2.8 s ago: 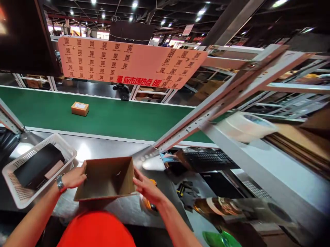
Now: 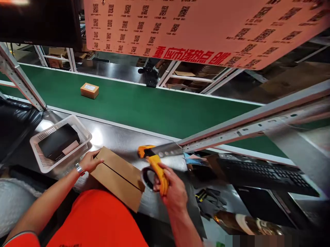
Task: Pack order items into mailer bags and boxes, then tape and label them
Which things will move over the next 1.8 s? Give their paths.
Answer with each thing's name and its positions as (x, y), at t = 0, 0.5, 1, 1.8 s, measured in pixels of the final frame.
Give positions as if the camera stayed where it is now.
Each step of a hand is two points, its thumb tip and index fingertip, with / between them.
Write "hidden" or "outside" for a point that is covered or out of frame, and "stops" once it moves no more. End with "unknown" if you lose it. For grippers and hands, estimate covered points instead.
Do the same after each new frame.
yellow tape dispenser: (153, 170) (127, 173) (124, 171) (119, 167)
left hand: (105, 160)/(106, 152) (102, 155)/(102, 150) (114, 155)/(109, 168) (102, 150)/(99, 149)
right hand: (162, 171)/(158, 163) (135, 170)/(126, 168) unknown

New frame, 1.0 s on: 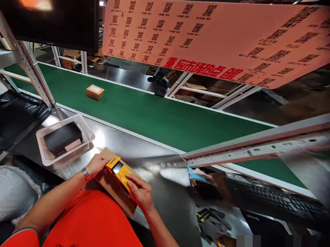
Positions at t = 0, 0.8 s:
left hand: (116, 157)/(109, 168) (104, 150)/(101, 149)

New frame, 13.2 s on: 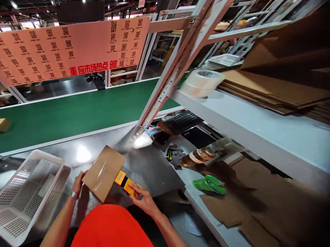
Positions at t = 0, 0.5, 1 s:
brown cardboard box: (104, 173) (119, 147) (127, 145)
yellow tape dispenser: (127, 185) (136, 151) (134, 146)
left hand: (89, 167)/(93, 171) (119, 150)/(106, 137) (132, 160)/(133, 151)
right hand: (129, 195)/(126, 185) (139, 147)/(133, 149) (139, 142)/(134, 145)

